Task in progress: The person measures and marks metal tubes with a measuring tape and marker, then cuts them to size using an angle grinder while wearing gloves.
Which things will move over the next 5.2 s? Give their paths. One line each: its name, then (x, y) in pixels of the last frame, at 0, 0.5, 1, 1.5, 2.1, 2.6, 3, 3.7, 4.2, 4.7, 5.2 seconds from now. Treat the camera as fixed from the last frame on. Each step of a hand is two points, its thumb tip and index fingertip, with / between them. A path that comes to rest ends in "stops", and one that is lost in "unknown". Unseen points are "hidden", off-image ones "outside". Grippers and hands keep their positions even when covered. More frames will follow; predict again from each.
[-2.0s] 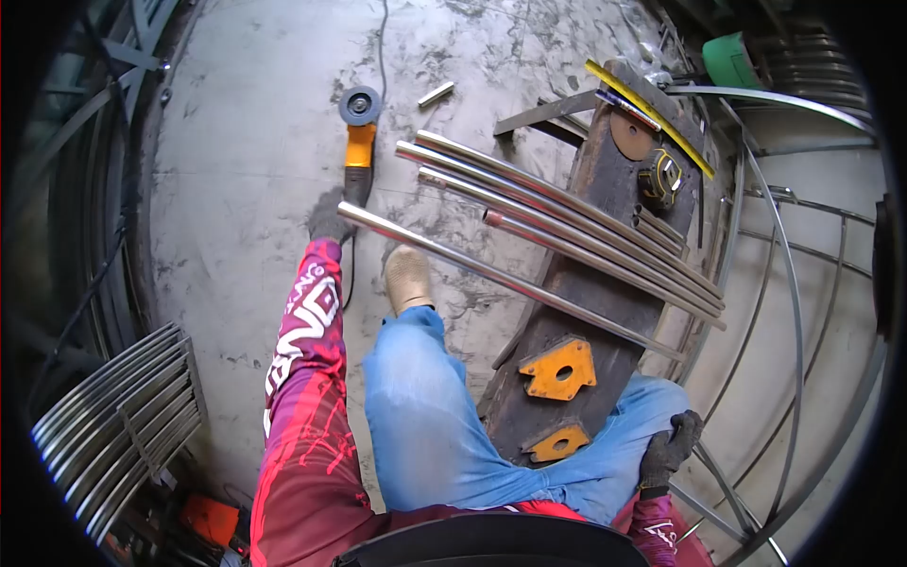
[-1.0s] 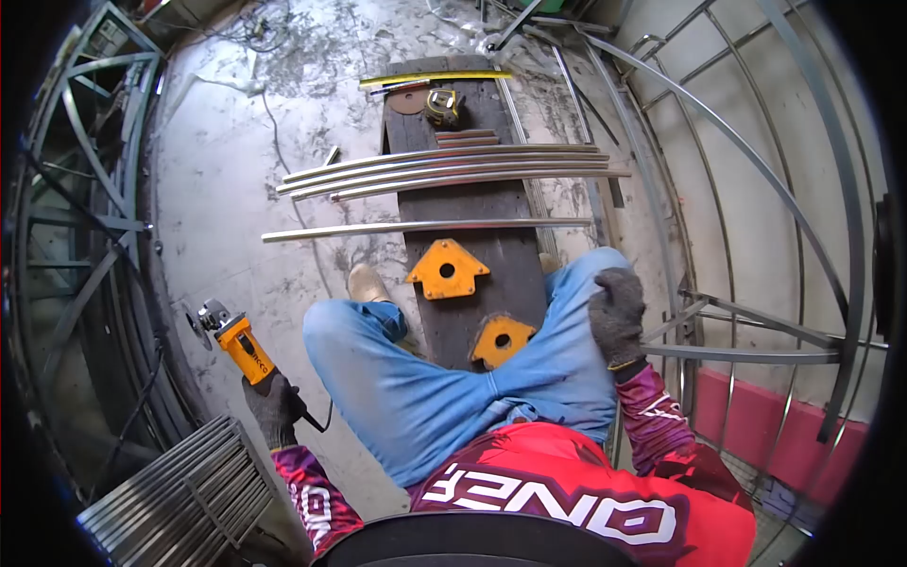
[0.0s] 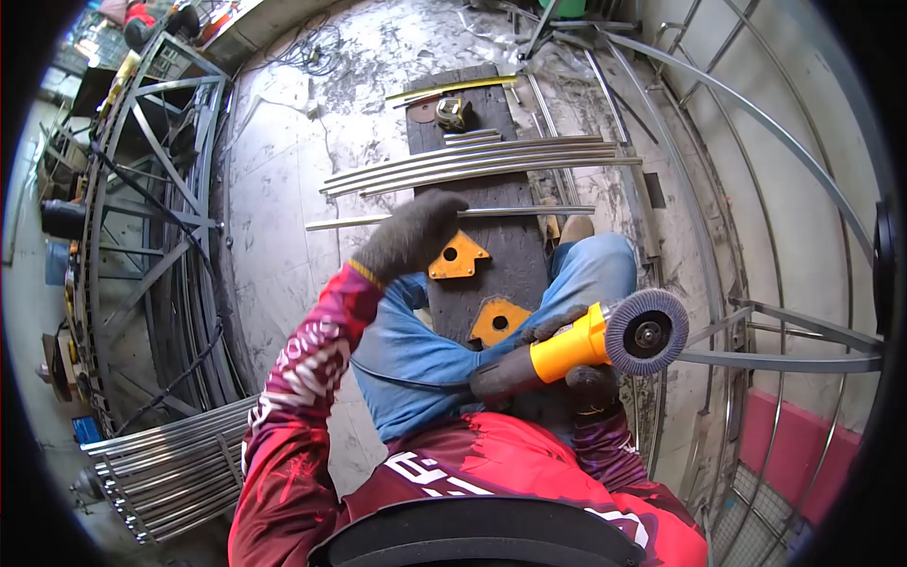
orange and black angle grinder: (564, 352) (567, 307) (569, 310) (567, 312) (565, 309) (566, 309) (562, 309) (563, 318) (614, 297) (554, 264) (542, 242)
blue-grey flap disc: (646, 333) (632, 276) (626, 278) (625, 278) (622, 277) (623, 276) (623, 272) (627, 273) (662, 263) (577, 200) (553, 179)
bunch of steel tubes: (468, 152) (468, 152) (486, 155) (487, 155) (485, 156) (488, 154) (482, 151) (211, 242) (356, 373) (370, 266) (369, 250)
small dark lock nut: (648, 336) (633, 277) (626, 278) (626, 279) (622, 277) (623, 276) (624, 272) (628, 272) (665, 260) (578, 196) (603, 203)
left hand: (455, 229)/(461, 211) (486, 175)/(493, 132) (485, 166)/(486, 134) (485, 165)/(487, 140) (475, 171)/(487, 136) (472, 164)/(480, 149) (467, 162)/(475, 148) (231, 255)/(225, 242) (383, 414)/(371, 411) (393, 313)/(382, 313) (395, 299)/(379, 304)
right hand: (569, 375)/(575, 307) (576, 328)/(567, 283) (578, 329)/(564, 290) (576, 330)/(564, 290) (574, 328)/(563, 288) (573, 327)/(561, 287) (568, 326)/(561, 283) (576, 327)/(557, 289) (627, 306)/(601, 274) (553, 265)/(556, 242) (549, 215)/(545, 207)

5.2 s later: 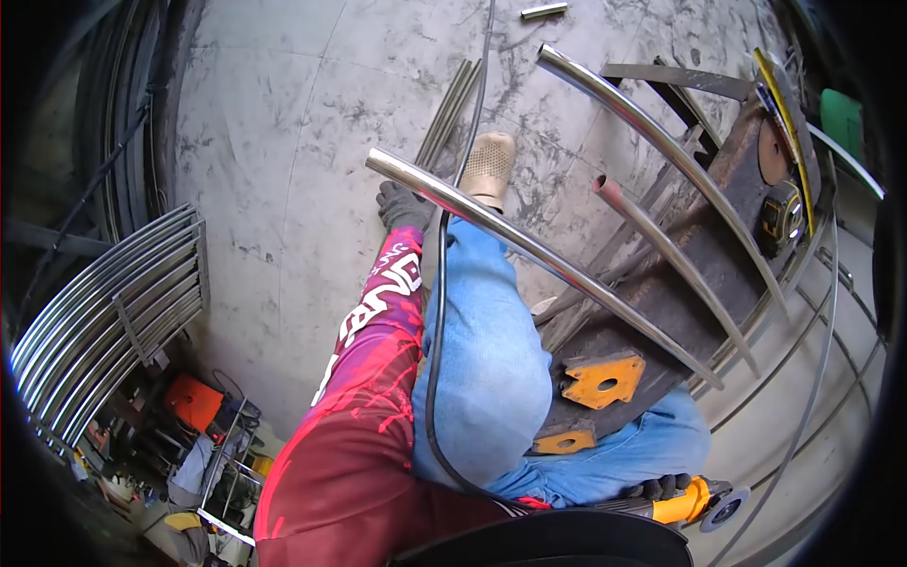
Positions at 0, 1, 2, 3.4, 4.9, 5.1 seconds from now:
orange and black angle grinder: (675, 505) (660, 533) (623, 551) (694, 513) (653, 513) (648, 505)
blue-grey flap disc: (726, 509) (703, 540) (673, 553) (744, 506) (723, 473) (718, 474)
bunch of steel tubes: (444, 125) (499, 132) stops
small dark lock nut: (709, 535) (703, 541) (673, 554) (744, 507) (725, 472) hidden
left hand: (424, 196)/(396, 185) (322, 146)/(298, 129) (401, 432)/(403, 427) (627, 496)/(646, 480) (665, 539)/(701, 500) outside
right hand: (697, 512)/(706, 468) (660, 550)/(683, 510) (622, 563)/(648, 535) (688, 526)/(715, 491) (724, 475)/(736, 465) (723, 484)/(739, 454)

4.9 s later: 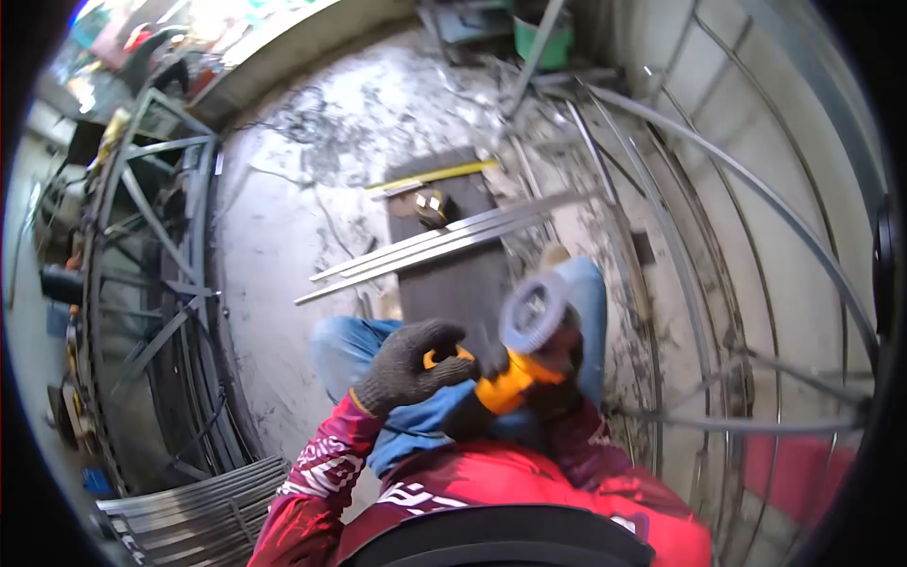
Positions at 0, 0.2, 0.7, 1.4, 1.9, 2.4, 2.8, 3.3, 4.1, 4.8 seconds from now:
blue-grey flap disc: (533, 312) (538, 317) (547, 313) hidden hidden hidden hidden hidden (564, 335) hidden
left hand: (465, 379)/(458, 335) (514, 372)/(535, 295) (534, 376)/(554, 290) (558, 349)/(567, 295) (568, 336)/(576, 285) (566, 324)/(561, 283) (573, 332)/(574, 279) (573, 328)/(566, 275) (572, 360)/(576, 276) (491, 512)/(525, 439)
right hand: (565, 310)/(519, 296) (562, 314)/(532, 290) (521, 323)/(541, 304) (537, 316)/(542, 295) (539, 314)/(542, 291) (539, 314)/(540, 290) (540, 310)/(542, 286) (534, 310)/(534, 286) (544, 323)/(521, 294) (512, 434)/(473, 390)

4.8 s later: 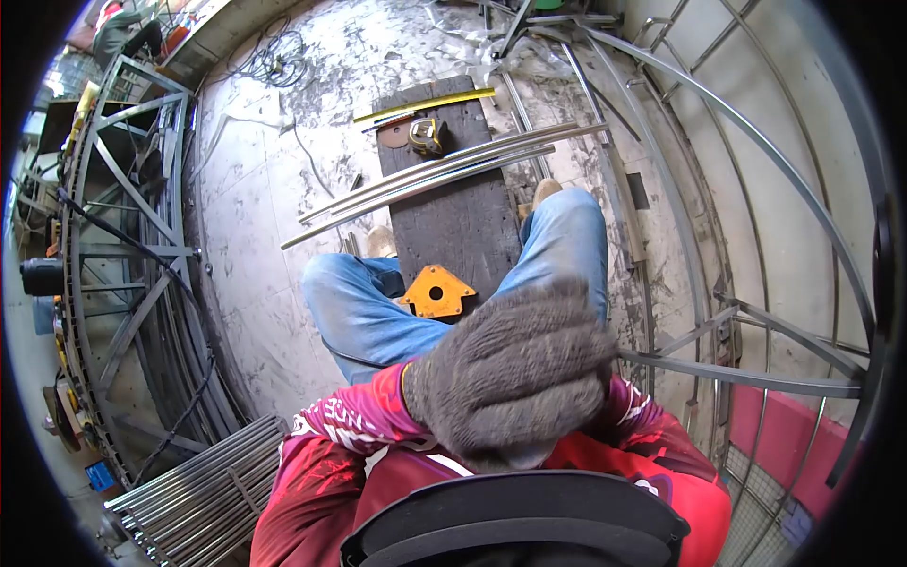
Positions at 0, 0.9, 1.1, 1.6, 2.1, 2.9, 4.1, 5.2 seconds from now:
orange and black angle grinder: hidden (509, 309) (512, 315) (506, 323) (504, 330) (506, 312) (491, 276) (489, 288)
blue-grey flap disc: hidden (530, 230) (551, 214) (525, 234) (528, 226) (527, 222) (454, 108) (451, 108)
small dark lock nut: hidden (525, 220) (549, 214) (519, 232) (522, 227) (526, 218) hidden hidden
left hand: (538, 460)/(582, 370) (500, 303)/(489, 208) (531, 277)/(537, 207) (516, 294)/(515, 246) (527, 297)/(535, 243) (512, 245)/(498, 228) (455, 90)/(444, 95) (387, 144)/(378, 159)
right hand: (545, 369)/(498, 322) (534, 248)/(532, 210) (546, 233)/(518, 203) (504, 248)/(488, 220) (537, 236)/(501, 215) (513, 254)/(489, 228) (535, 225)/(481, 240) (527, 230)/(477, 247)

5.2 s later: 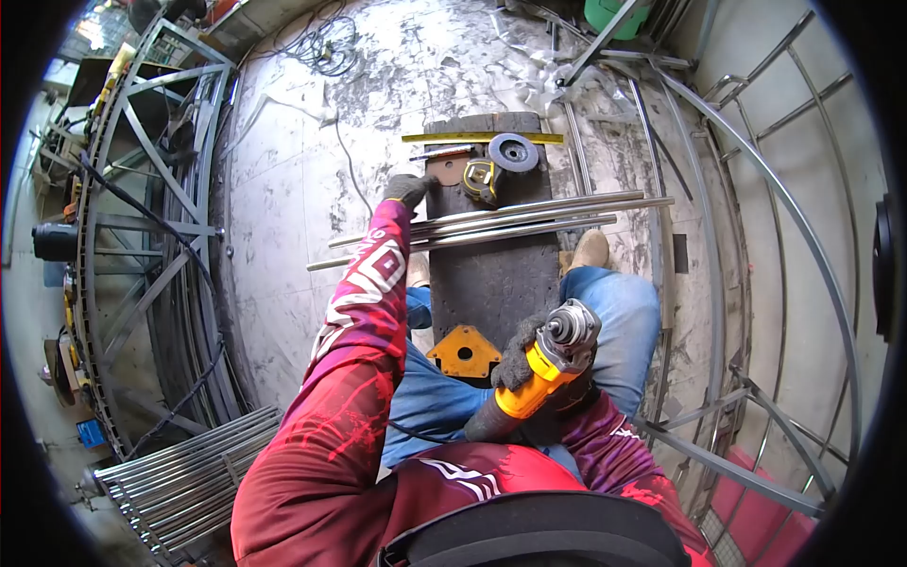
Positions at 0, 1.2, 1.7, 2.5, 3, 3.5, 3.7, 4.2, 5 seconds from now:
orange and black angle grinder: (527, 388) (530, 385) (508, 455) (518, 434) (520, 434) (512, 425) (506, 413) (508, 416) (511, 423)
brown cutting disc: (446, 169) (422, 208) (572, 444) (575, 382) (570, 374) (557, 359) (560, 342) (562, 344) (559, 351)
left hand: (436, 175)/(424, 187) (414, 201)/(410, 208) (561, 417)/(563, 398) (571, 365)/(552, 358) (515, 331)/(523, 315) (537, 376)/(549, 367) (558, 390)/(571, 385) (557, 405)/(564, 400) (552, 401)/(572, 373)
right hand: (579, 335)/(523, 342) (549, 332)/(526, 324) (577, 374)/(527, 391) (577, 357)/(521, 381) (577, 372)/(520, 378) (566, 356)/(509, 365) (543, 359)/(508, 330) (546, 362)/(523, 331) (561, 358)/(519, 347)

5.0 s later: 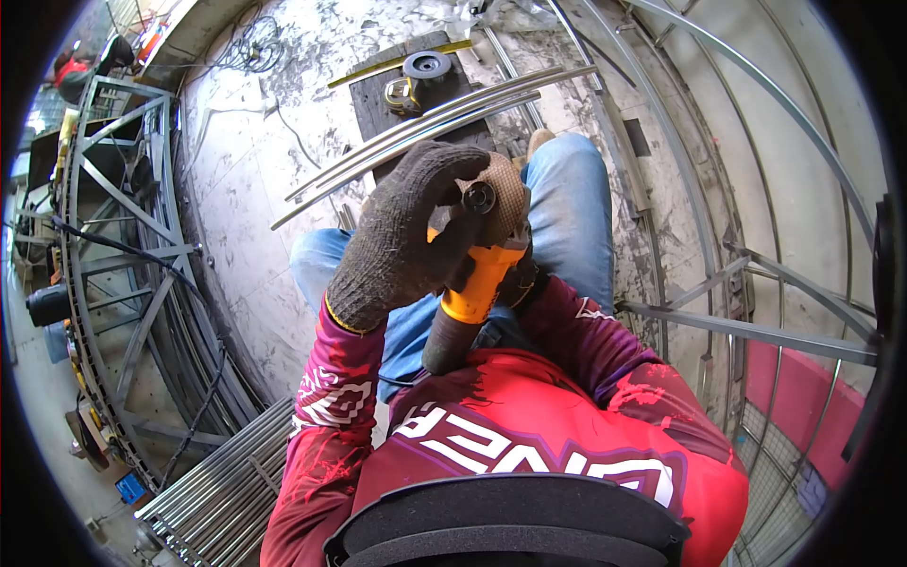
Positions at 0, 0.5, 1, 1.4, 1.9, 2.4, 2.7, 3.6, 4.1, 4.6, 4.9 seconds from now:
left hand: (476, 215)/(480, 173) (475, 209)/(468, 192) (473, 212)/(471, 187) (479, 212)/(482, 184) (480, 208)/(484, 173) (474, 212)/(474, 180) (476, 213)/(487, 185) (479, 216)/(482, 183) (486, 201)/(475, 175) (479, 211)/(492, 185) (481, 204)/(495, 166)
right hand: (504, 211)/(455, 207) (517, 194)/(451, 214) (513, 199)/(459, 200) (516, 198)/(457, 201) (460, 229)/(462, 198) (454, 247)/(450, 207) (457, 237)/(453, 202) (515, 198)/(457, 190) (507, 214)/(454, 201) (477, 236)/(448, 207) (500, 213)/(455, 198)

